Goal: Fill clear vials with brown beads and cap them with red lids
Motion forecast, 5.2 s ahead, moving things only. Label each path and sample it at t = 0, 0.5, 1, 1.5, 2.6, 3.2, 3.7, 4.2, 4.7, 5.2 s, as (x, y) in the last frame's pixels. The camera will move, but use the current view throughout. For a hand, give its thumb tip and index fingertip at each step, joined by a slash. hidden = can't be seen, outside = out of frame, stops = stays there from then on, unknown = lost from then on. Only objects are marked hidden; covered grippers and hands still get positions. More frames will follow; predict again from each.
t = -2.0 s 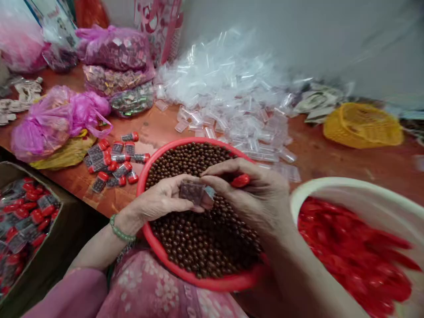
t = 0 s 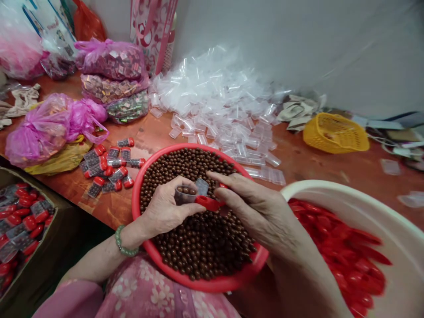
clear plastic vial: (185, 193) (188, 194) (191, 202) (189, 203) (198, 207) (200, 211) (200, 205) (200, 198) (197, 199) (137, 178)
red lid: (210, 202) (205, 201) (194, 189) (192, 192) (203, 191) (203, 196) (204, 189) (205, 181) (200, 185) (144, 170)
left hand: (212, 209)/(197, 196) (208, 210)/(199, 193) (211, 218)/(208, 200) (200, 215)/(208, 205) (194, 175)/(216, 200) (198, 185)/(208, 195) (180, 161)/(206, 176) (184, 164)/(209, 184) (194, 170)/(211, 190) (143, 156)/(154, 178)
right hand: (215, 190)/(204, 176) (210, 207)/(194, 191) (197, 192)/(193, 182) (198, 196)/(192, 191) (188, 209)/(196, 182) (188, 213)/(194, 186) unknown

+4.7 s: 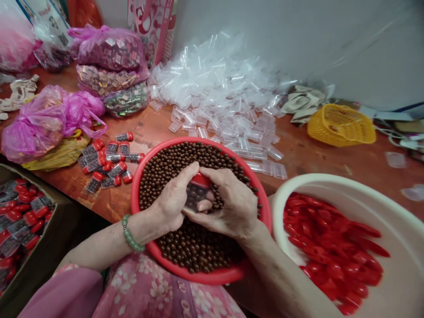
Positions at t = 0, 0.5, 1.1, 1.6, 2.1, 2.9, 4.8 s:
clear plastic vial: (196, 194) (141, 173) (123, 148) (111, 157) stops
red lid: (200, 179) (148, 164) (129, 141) (115, 150) stops
clear plastic vial: (197, 190) (197, 190) (200, 181) (210, 182) (209, 185) (194, 184) (187, 181)
left hand: (194, 164)/(211, 185) (141, 150)/(153, 173) (136, 141)/(134, 138) (196, 231)/(182, 183) (197, 209)/(189, 176) (193, 186)/(200, 173) (197, 192)/(198, 177)
right hand: (181, 201)/(195, 171) (194, 210)/(200, 175) (200, 189)/(204, 171) (200, 186)/(210, 178) (190, 191)/(199, 191) (211, 185)/(197, 187) unknown

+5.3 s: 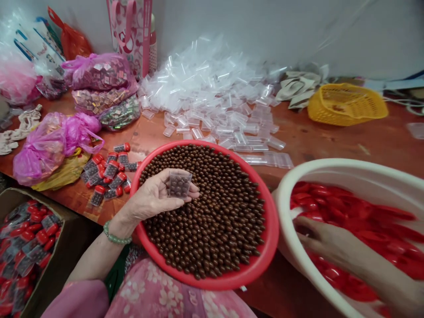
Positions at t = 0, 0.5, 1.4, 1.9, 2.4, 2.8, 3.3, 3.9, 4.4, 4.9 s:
clear plastic vial: (180, 185) (177, 188) (168, 196) (166, 191) (171, 194) (175, 201) (177, 205) (175, 200) (175, 199) (152, 189)
red lid: hidden (384, 213) (196, 195) (187, 185) (197, 180) (178, 189) (173, 196) (177, 191) (177, 189) (155, 180)
left hand: (189, 206)/(190, 178) (199, 195)/(193, 187) (193, 196)/(190, 192) (197, 193)/(193, 192) (202, 202)/(200, 196) (207, 216)/(197, 214) (204, 221)/(192, 222) (206, 222)/(204, 215) (201, 203)/(209, 204) (174, 184)/(177, 185)

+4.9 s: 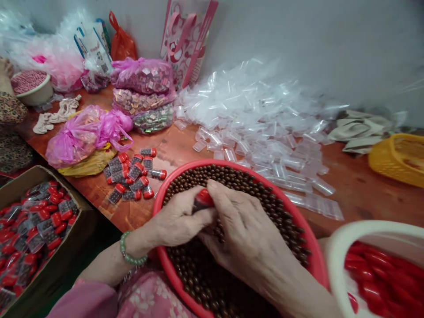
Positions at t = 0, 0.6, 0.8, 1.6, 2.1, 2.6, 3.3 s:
clear plastic vial: (201, 206) hidden hidden hidden (139, 180) stops
red lid: (205, 197) hidden hidden hidden (144, 174) stops
clear plastic vial: hidden hidden hidden (217, 153) (261, 210) (253, 211) (240, 213)
left hand: (226, 206)/(221, 206) (189, 147)/(186, 146) (204, 142)/(202, 139) (219, 164)/(223, 150) (227, 193)/(236, 183) (223, 201)/(225, 189) (240, 224)/(248, 197)
right hand: (204, 220)/(209, 186) (247, 213)/(240, 200) (251, 212)/(244, 202) (236, 180)/(236, 162) (251, 216)/(249, 204) (233, 218)/(223, 213) (247, 231)/(228, 211)

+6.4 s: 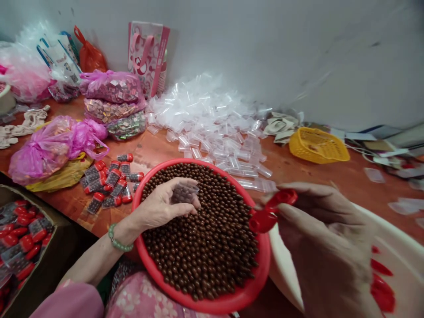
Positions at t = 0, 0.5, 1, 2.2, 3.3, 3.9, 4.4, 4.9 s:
clear plastic vial: (185, 193) (186, 193) (181, 189) (189, 200) (180, 197) (170, 195) (129, 182) (130, 181)
red lid: (272, 210) (218, 194) (199, 200) (197, 191) (186, 191) (167, 190) (126, 175) (131, 175)
left hand: (198, 209)/(198, 186) (207, 213)/(199, 189) (206, 207)/(193, 188) (201, 211)/(203, 208) (198, 203)/(205, 208) (179, 205)/(181, 186) (128, 176)/(127, 174) (159, 179)/(160, 170)
right hand: (268, 200)/(281, 189) (224, 191)/(239, 183) (204, 208)/(195, 200) (198, 197)/(192, 190) (178, 211)/(179, 182) (164, 210)/(164, 183) (225, 164)/(219, 162) unknown

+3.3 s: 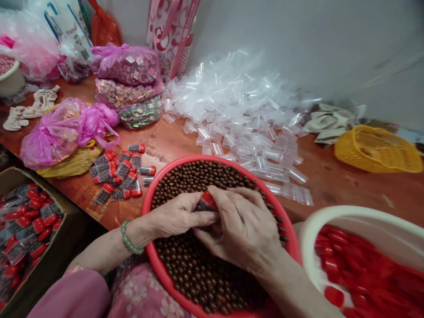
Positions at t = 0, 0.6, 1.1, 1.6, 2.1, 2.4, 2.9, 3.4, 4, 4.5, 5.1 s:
clear plastic vial: (204, 206) (192, 203) (139, 176) (142, 176) stops
red lid: (209, 197) (186, 194) (137, 168) (142, 169) (148, 170) stops
left hand: (230, 218)/(232, 220) (200, 213)/(202, 189) (139, 170)/(137, 167) (175, 178)/(177, 167) (191, 195)/(195, 183) (195, 205)/(202, 188) (197, 211)/(201, 194) (216, 227)/(216, 198) (205, 214)/(212, 194) (207, 211)/(213, 194) (211, 214)/(218, 191)
right hand: (196, 217)/(203, 186) (184, 220)/(185, 187) (252, 163)/(244, 161) unknown

